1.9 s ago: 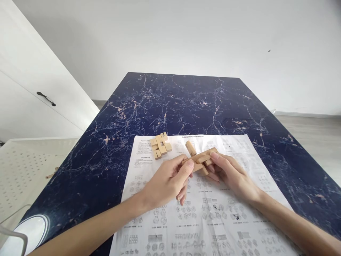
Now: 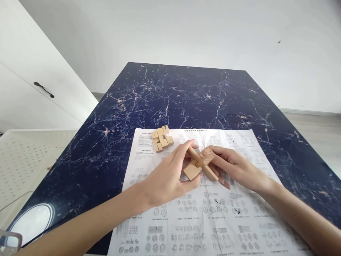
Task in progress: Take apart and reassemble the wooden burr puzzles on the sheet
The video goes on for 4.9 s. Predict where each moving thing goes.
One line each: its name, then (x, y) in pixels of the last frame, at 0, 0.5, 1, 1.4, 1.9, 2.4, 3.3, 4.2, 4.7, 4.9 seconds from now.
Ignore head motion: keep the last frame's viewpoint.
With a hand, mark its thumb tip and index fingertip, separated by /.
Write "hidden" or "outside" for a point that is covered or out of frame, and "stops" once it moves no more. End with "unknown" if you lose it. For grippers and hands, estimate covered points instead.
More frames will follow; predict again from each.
darker flat-slat wooden burr puzzle: (199, 162) (212, 144) (239, 128) stops
pale square-block wooden burr puzzle: (162, 139) (162, 139) (162, 139) (161, 139) (160, 139) (160, 139) (161, 143) (176, 146) (183, 154) (181, 151)
left hand: (203, 177)/(201, 144) (204, 180)/(198, 135) (197, 174)/(206, 154) (185, 154)/(188, 138) (171, 151)/(162, 121) (169, 149)/(162, 122) (171, 154)/(167, 133) (177, 163)/(179, 136) (184, 170)/(182, 144) (184, 168)/(182, 141)
right hand: (203, 154)/(208, 169) (222, 132)/(220, 145) (258, 116)/(258, 120) (270, 111)/(271, 117) (213, 146)/(209, 150) (172, 148)/(164, 128) (183, 166)/(185, 145) (199, 135)/(188, 134) (189, 146)/(185, 148) (187, 148)/(183, 147)

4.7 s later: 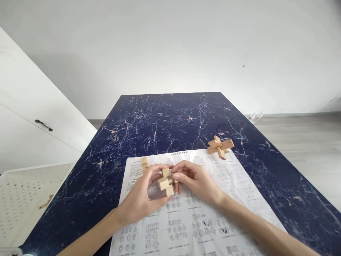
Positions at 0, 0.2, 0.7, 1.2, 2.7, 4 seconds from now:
left hand: (172, 195)/(169, 170) (172, 193)/(169, 167) (171, 195)/(170, 167) (167, 192)/(169, 169) (166, 188)/(163, 165) (175, 201)/(169, 173)
right hand: (172, 173)/(172, 174) (172, 175)/(171, 173) (171, 182)/(170, 176) (183, 159)/(180, 166) (171, 176)/(168, 173) (172, 176)/(171, 176)

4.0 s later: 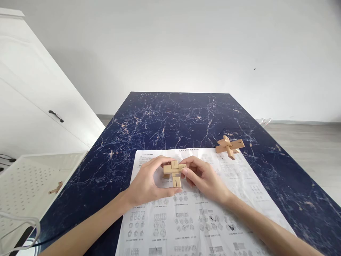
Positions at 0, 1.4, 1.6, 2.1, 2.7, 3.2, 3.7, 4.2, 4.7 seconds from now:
pale square-block wooden burr puzzle: (175, 172) (164, 155) (164, 157) (165, 158) (171, 168) (170, 170) (168, 170) (171, 177) (179, 165)
left hand: (183, 191)/(178, 165) (171, 166)/(164, 147) (172, 167)/(164, 148) (171, 168)/(164, 149) (176, 180)/(172, 161) (177, 180)/(174, 166) (179, 184)/(171, 163) (178, 196)/(178, 168) (179, 186)/(174, 151)
right hand: (181, 168)/(179, 169) (172, 184)/(170, 175) (174, 182)/(170, 168) (180, 165)/(182, 168) (180, 170)/(185, 175) (179, 169)/(184, 176) (180, 172)/(180, 176) (182, 172)/(181, 178) (188, 161)/(197, 180)

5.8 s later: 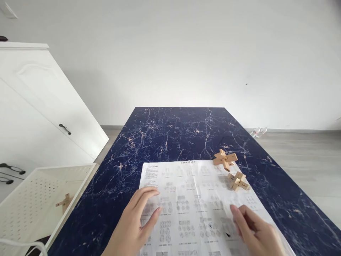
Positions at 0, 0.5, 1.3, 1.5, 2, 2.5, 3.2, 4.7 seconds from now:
darker flat-slat wooden burr puzzle: (224, 159) (224, 159) (224, 159) (224, 159) (224, 159) (224, 159) hidden (181, 184)
left hand: (157, 207)/(160, 191) (160, 214)/(160, 204) (160, 212)/(161, 204) (160, 211)/(161, 203) (160, 210)/(161, 203) (160, 211)/(161, 204) (160, 210)/(160, 204) (190, 208)/(183, 172)
right hand: (230, 207)/(241, 231) (216, 211)/(220, 229) (214, 210)/(221, 230) (214, 211)/(221, 230) (207, 205)/(209, 213) (216, 175)/(221, 164) unknown

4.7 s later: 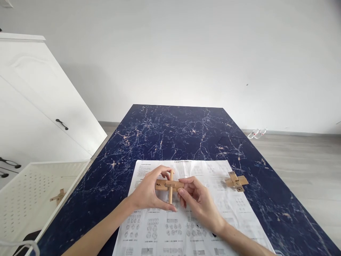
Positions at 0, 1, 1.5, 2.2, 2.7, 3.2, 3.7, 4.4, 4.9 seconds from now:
darker flat-slat wooden burr puzzle: (170, 186) (180, 172) (175, 176) (177, 187) (159, 179) (165, 182) (161, 183) (159, 177) (159, 177)
left hand: (177, 209)/(174, 174) (170, 183)/(170, 187) (154, 165)/(156, 163) (170, 184)/(171, 178) (156, 167)/(155, 175) (164, 174)/(160, 169) (164, 175)/(162, 167) (169, 188)/(165, 166) (165, 186)/(169, 166)
right hand: (180, 188)/(179, 184) (189, 174)/(187, 173) (186, 180)/(183, 178) (177, 188)/(178, 192) (184, 177)/(181, 174) (177, 190)/(175, 174) (173, 199)/(165, 184) (174, 203)/(163, 193) (178, 196)/(170, 191)

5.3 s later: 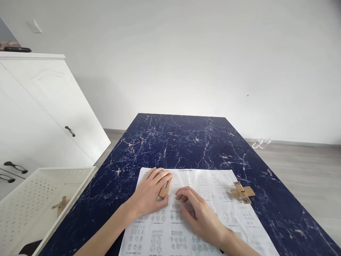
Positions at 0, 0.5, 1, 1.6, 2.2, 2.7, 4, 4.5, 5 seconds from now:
darker flat-slat wooden burr puzzle: (165, 188) (154, 178) (154, 179) (147, 177) stops
pale square-block wooden burr puzzle: (242, 193) (242, 193) (242, 193) (246, 191) (233, 192) (180, 199) (174, 193) (175, 201) (175, 201)
left hand: (165, 194)/(176, 176) (156, 181)/(160, 166) (160, 183)/(162, 170) (163, 186)/(167, 179) (165, 189)/(170, 182) (176, 208)/(178, 182) (180, 203)/(180, 196) (177, 197)/(178, 212) (174, 193)/(180, 206)
right hand: (184, 206)/(176, 199) (184, 203)/(178, 199) (201, 184)/(196, 182) (236, 184)/(240, 175) (225, 193)/(226, 184) (181, 207)/(178, 187) (183, 200)/(181, 202) (183, 201)/(180, 200) (180, 204)/(180, 204)

